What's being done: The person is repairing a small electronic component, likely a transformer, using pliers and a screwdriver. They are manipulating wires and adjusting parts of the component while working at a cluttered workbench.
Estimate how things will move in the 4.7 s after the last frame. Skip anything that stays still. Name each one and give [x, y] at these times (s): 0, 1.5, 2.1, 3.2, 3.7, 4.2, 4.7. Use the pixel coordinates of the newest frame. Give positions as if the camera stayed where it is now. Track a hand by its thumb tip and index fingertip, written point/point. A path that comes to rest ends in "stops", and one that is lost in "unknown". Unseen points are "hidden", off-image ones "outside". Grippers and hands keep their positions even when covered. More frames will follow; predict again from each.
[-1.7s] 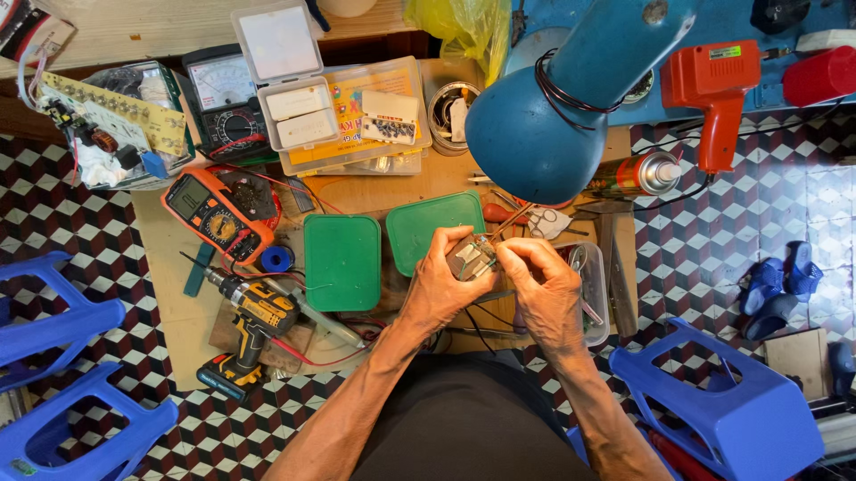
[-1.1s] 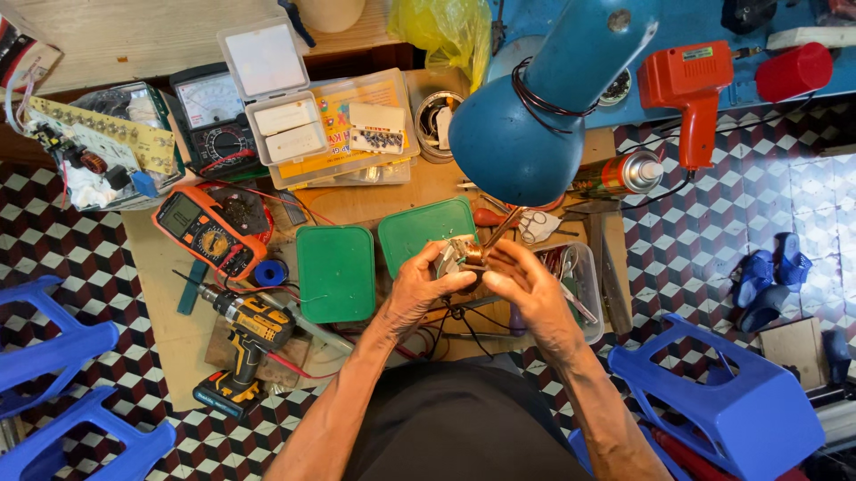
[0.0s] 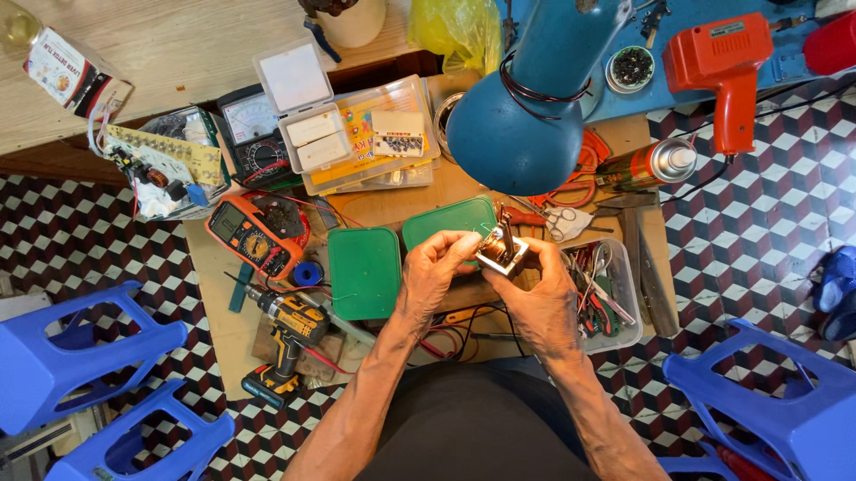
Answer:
left hand: [469, 240]/[479, 240] [467, 231]/[480, 242] [467, 236]/[467, 227] [468, 244]/[467, 230] [466, 248]/[464, 239] stops

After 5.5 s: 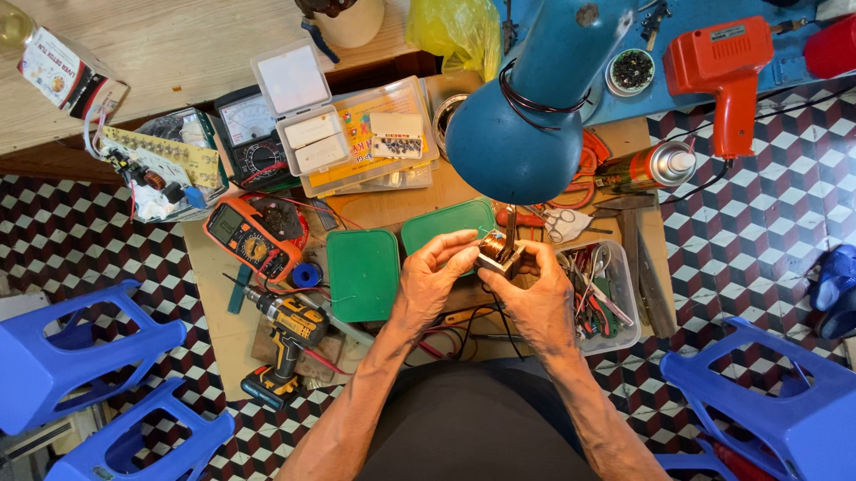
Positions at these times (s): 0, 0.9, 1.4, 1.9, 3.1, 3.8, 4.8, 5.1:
small copper-coil transformer: [499, 251] [471, 260] [456, 265] [444, 269] [493, 257] [485, 231] stops
long metal tweezers: hidden hidden hidden hidden [631, 330] [568, 272] [562, 264] [561, 264]
left hand: [472, 252]/[475, 233] [463, 277]/[452, 239] [474, 282]/[455, 248] [458, 278]/[446, 253] [506, 277]/[492, 228] [504, 249]/[479, 196] [503, 244]/[488, 206] [501, 247]/[487, 204]
right hand: [484, 275]/[511, 247] [468, 282]/[487, 255] [465, 282]/[478, 264] [512, 312]/[518, 294] [606, 326]/[605, 313] [533, 263]/[549, 249] [518, 247]/[525, 234] [516, 249]/[523, 236]

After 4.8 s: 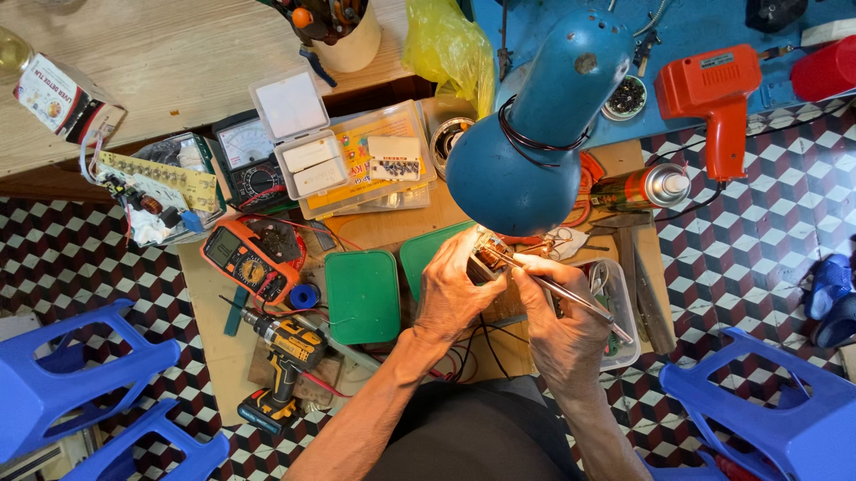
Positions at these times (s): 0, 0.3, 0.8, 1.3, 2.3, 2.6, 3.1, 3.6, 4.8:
long metal tweezers: [564, 294] [564, 294] [563, 294] [565, 293] [558, 292] [558, 292] [557, 292] [555, 287] [552, 276]
left hand: [504, 270]/[489, 233] [502, 273]/[489, 231] [503, 273]/[485, 226] [505, 273]/[481, 228] [491, 282]/[479, 225] [492, 282]/[481, 225] stops

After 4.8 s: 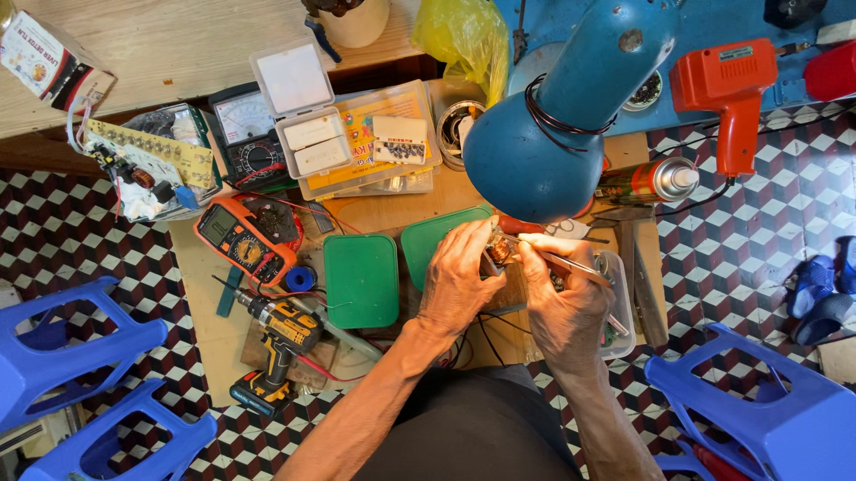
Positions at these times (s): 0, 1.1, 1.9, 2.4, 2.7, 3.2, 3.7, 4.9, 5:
long metal tweezers: [564, 265] [608, 297] [588, 295] [561, 272] [552, 273] [560, 269] [578, 269] [580, 279] [575, 280]
left hand: [501, 275]/[492, 218] [514, 263]/[493, 211] [517, 256]/[495, 231] [529, 258]/[494, 228] [523, 257]/[493, 228] [512, 256]/[502, 233] [510, 259]/[499, 239] [492, 249]/[495, 243] [493, 250]/[493, 243]
right hand: [527, 250]/[537, 240] [581, 283]/[578, 277] [598, 273]/[569, 275] [545, 252]/[525, 250] [522, 260]/[515, 242] [528, 258]/[513, 247] [568, 255]/[548, 253] [546, 262]/[550, 247] [541, 267]/[543, 250]

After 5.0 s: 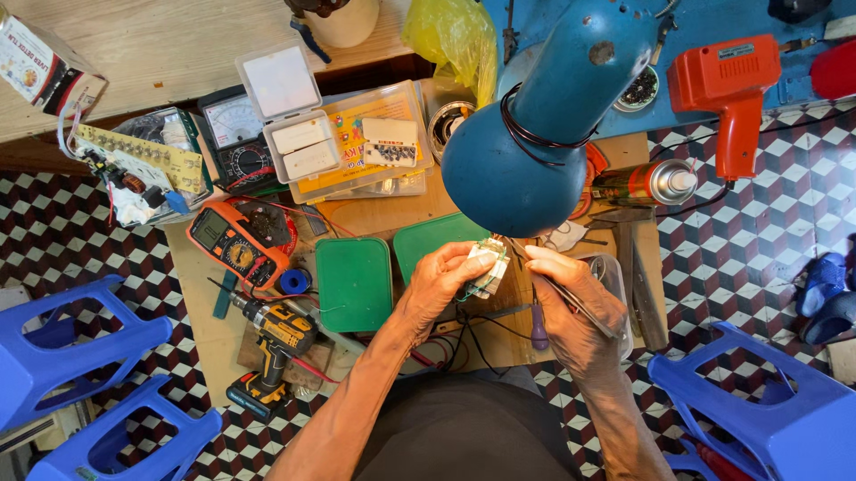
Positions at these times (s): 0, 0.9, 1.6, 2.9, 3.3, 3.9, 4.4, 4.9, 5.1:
long metal tweezers: [567, 294] [583, 309] [558, 269] [544, 273] [544, 272] [560, 266] [595, 272] [571, 276] [566, 273]
left hand: [485, 257]/[487, 248] [491, 270]/[479, 239] [502, 280]/[484, 236] [506, 271]/[478, 230] [505, 270]/[479, 230] [504, 270]/[476, 231] [496, 270]/[474, 228] [484, 286]/[474, 242] [484, 288]/[474, 242]
right hand: [532, 279]/[535, 261] [552, 292]/[552, 281] [526, 264]/[520, 256] [521, 264]/[526, 257] [523, 264]/[523, 260] [534, 268]/[534, 254] [617, 251]/[582, 258] [575, 273]/[568, 265] [567, 273]/[564, 261]

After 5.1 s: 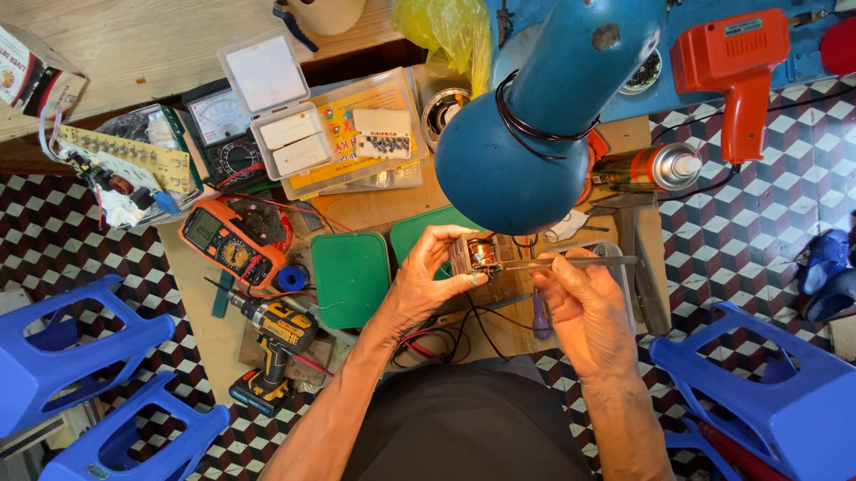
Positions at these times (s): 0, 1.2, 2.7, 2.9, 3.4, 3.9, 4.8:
long metal tweezers: [564, 263] [548, 260] [545, 259] [545, 259] [547, 259] [562, 254] [567, 267]
right hand: [566, 263]/[562, 251] [549, 257]/[543, 252] [549, 259]/[540, 254] [549, 257]/[539, 252] [551, 256]/[539, 253] [554, 251]/[552, 244] [551, 270]/[540, 267]

